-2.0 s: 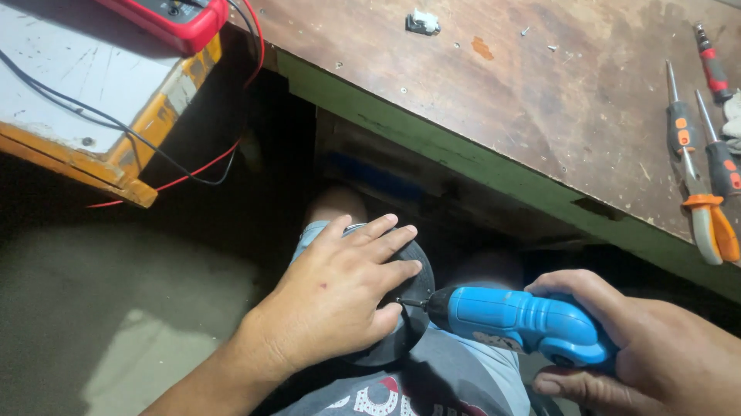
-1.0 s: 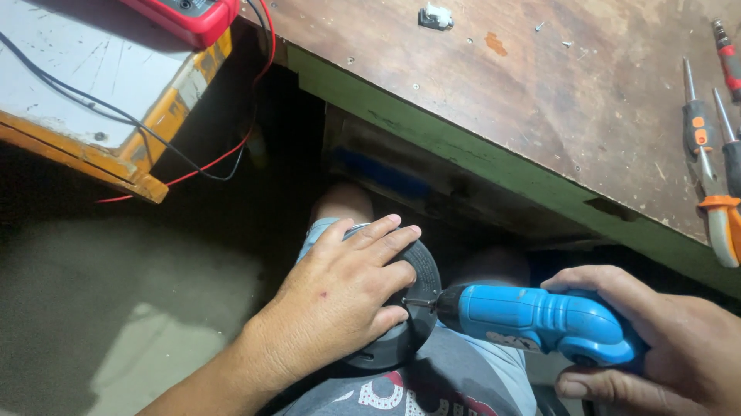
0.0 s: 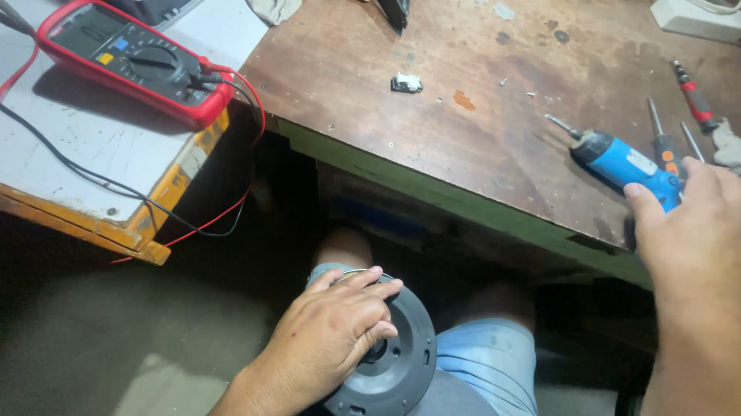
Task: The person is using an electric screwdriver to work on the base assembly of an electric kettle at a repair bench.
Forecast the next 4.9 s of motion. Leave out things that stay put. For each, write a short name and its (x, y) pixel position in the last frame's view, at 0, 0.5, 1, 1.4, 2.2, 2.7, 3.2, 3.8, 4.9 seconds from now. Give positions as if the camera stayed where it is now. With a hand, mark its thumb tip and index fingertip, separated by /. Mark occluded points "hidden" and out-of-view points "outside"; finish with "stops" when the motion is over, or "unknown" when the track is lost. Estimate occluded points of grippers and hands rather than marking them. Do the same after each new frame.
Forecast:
blue electric screwdriver: (625, 168) (608, 176) stops
dark electric kettle body: (353, 337) (364, 320) (361, 307) (360, 307) (330, 327) (340, 323) (332, 312) (317, 309) (303, 319)
round black kettle base cover: (374, 344) (378, 323) (372, 303) (370, 317) (390, 328) (415, 323) (407, 307) (382, 312) (380, 309)
left hand: (393, 327)/(381, 339) (385, 316)/(380, 316) (384, 310)/(379, 309) (381, 310)/(378, 306) (360, 407)/(325, 293) (380, 396)/(338, 299) (356, 375)/(320, 284) (335, 371)/(305, 284) (331, 364)/(296, 283)
right hand: (631, 189)/(675, 165) (390, 316)/(391, 312) (385, 300)/(388, 293) (537, 84)/(548, 91) (427, 313)/(421, 307) (437, 298)/(437, 305) (436, 290)/(433, 297) (419, 297)/(418, 298) (416, 296)/(412, 287)

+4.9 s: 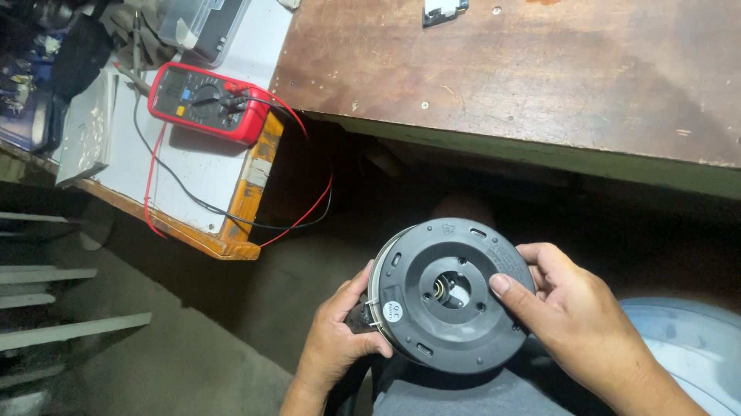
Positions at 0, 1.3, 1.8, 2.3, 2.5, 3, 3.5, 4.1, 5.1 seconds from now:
dark electric kettle body: (373, 303) (439, 298) (429, 299) (430, 298) (421, 301) (419, 296) (414, 298) (412, 303) (410, 302)
round black kettle base cover: (454, 295) (536, 294) (524, 302) (529, 309) (532, 307) (531, 304) (522, 307) (514, 318) (523, 316)
left hand: (393, 350)/(373, 265) (479, 369)/(436, 265) (470, 373)/(429, 270) (471, 377)/(430, 281) (468, 377)/(418, 293) (450, 362)/(432, 320) (448, 373)/(431, 335) (457, 380)/(413, 334) (461, 377)/(414, 334)
right hand: (497, 282)/(500, 269) (555, 263)/(548, 279) (549, 273)/(554, 274) (562, 273)/(565, 265) (568, 270)/(563, 275) (568, 268)/(562, 278) (553, 272)/(559, 277) (532, 287)/(549, 254) (524, 274)/(539, 248)

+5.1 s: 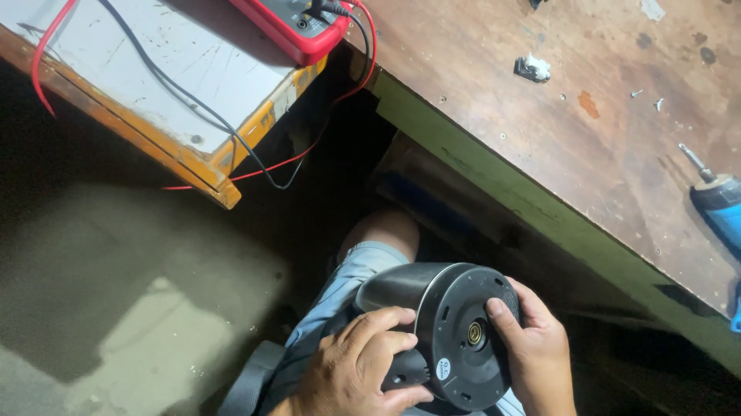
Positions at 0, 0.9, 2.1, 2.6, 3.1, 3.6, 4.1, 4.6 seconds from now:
dark electric kettle body: (396, 306) (382, 303) (403, 293) (391, 296) (380, 324) (408, 348) (429, 349) (425, 361)
round black kettle base cover: (472, 335) (464, 334) (471, 305) (442, 291) (404, 270) (407, 288) (394, 325) (389, 346)
left hand: (432, 386)/(408, 340) (420, 380)/(396, 315) (443, 341)/(439, 300) (440, 297)/(417, 238) (382, 269)/(378, 226) (396, 254)/(383, 237) (378, 284)/(365, 250) (377, 312)/(363, 264)
right hand: (490, 301)/(494, 281) (477, 302)/(487, 272) (474, 318)/(481, 256) (438, 287)/(437, 235) (457, 282)/(443, 244) (488, 307)/(449, 240) (476, 389)/(441, 270) (440, 384)/(437, 283)

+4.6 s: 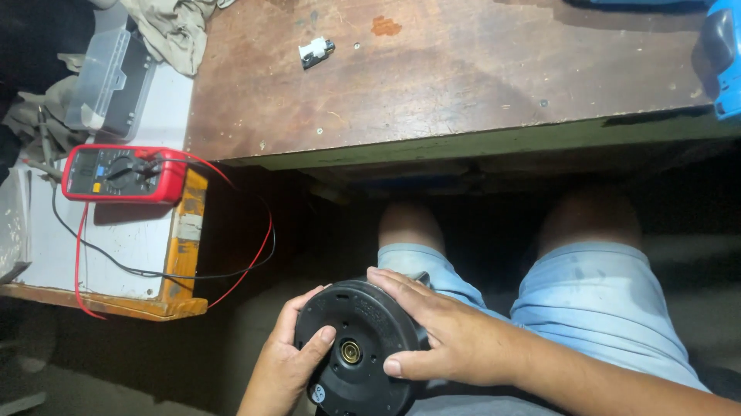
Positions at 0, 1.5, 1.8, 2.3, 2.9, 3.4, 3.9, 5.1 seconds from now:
dark electric kettle body: (399, 347) (377, 344) (382, 345) (402, 336) (393, 326) (385, 318) (368, 341) (363, 346)
round black kettle base cover: (353, 350) (386, 341) (392, 339) (405, 334) (434, 262) (402, 306) (398, 318) (394, 322)
small silver screw: outside outside outside outside outside outside (386, 280) (392, 291)
left hand: (334, 328)/(326, 290) (358, 319)/(358, 278) (365, 312)/(368, 274) (384, 304)/(390, 263) (396, 267)/(411, 245) (372, 279)/(382, 240) (372, 286)/(379, 245) (368, 291)/(373, 249)
right hand: (389, 367)/(374, 275) (422, 307)/(400, 268) (430, 308)/(407, 269) (428, 300)/(411, 259) outside outside (405, 286)/(392, 285) (402, 296)/(401, 287)

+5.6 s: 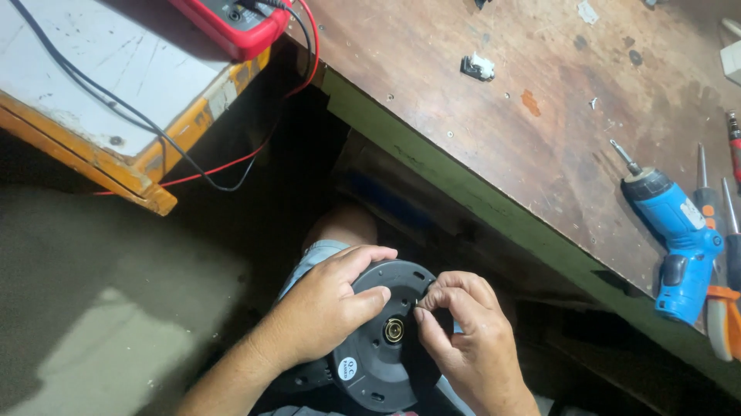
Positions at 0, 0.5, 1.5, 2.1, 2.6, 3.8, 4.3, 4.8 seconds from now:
blue electric screwdriver: (680, 224) (680, 224) (680, 224) (680, 224) (680, 224) (680, 224) (680, 224) (698, 251)
dark electric kettle body: (342, 341) (346, 319) (352, 324) (352, 325) (354, 327) (359, 334) (361, 288) (370, 314)
round black kettle base cover: (393, 333) (383, 313) (388, 316) (389, 317) (390, 319) (393, 326) (374, 287) (388, 313)
small silver screw: (416, 304) (402, 292) (406, 289) (402, 295) (400, 295) (400, 297) (373, 285) (397, 288)
left hand: (382, 294)/(395, 255) (369, 274)/(384, 242) (375, 285)/(386, 246) (373, 287)/(384, 248) (371, 290)/(381, 248) (375, 292)/(384, 254) (352, 276)/(366, 245) (373, 283)/(388, 251)
right hand: (419, 310)/(425, 311) (404, 297)/(408, 305) (408, 293)/(412, 300) (407, 302)/(409, 309) (403, 302)/(407, 310) (494, 297)/(490, 285) (737, 275)/(738, 269) (681, 294)/(691, 275)

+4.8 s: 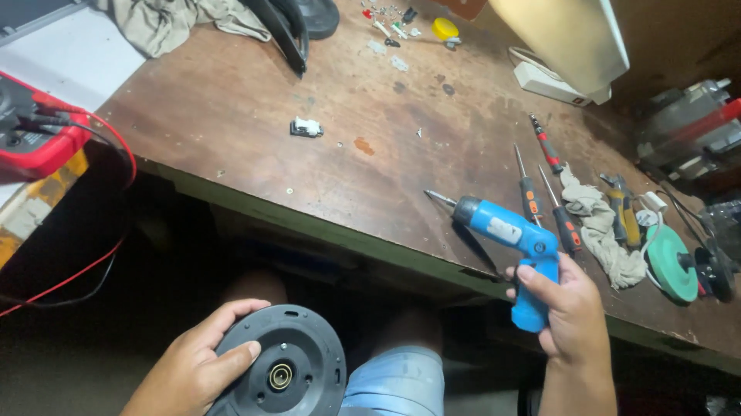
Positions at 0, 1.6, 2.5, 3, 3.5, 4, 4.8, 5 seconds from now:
blue electric screwdriver: (515, 235) (463, 369) (451, 350) (448, 353) (453, 348) (442, 353) (427, 358) (476, 291)
dark electric kettle body: (261, 381) outside outside outside outside outside (242, 414) (240, 415)
round black kettle base cover: (280, 374) (291, 386) (292, 392) (291, 389) (294, 387) (290, 389) stops
small silver screw: (284, 346) (331, 343) (326, 348) (322, 346) (327, 346) (318, 350) (301, 350) (286, 358)
left hand: (256, 349)/(272, 310) (267, 357)/(281, 314) (268, 362)/(283, 318) (266, 358)/(276, 313) (274, 377)/(269, 317) (267, 377)/(264, 317) (264, 376)/(261, 316) (260, 379)/(262, 317)
right hand: (520, 272)/(527, 253) (510, 404)/(500, 339) (506, 406)/(462, 310) (505, 413)/(458, 312) (510, 402)/(459, 308) (506, 412)/(449, 312) outside/(428, 326) (509, 323)/(482, 291)

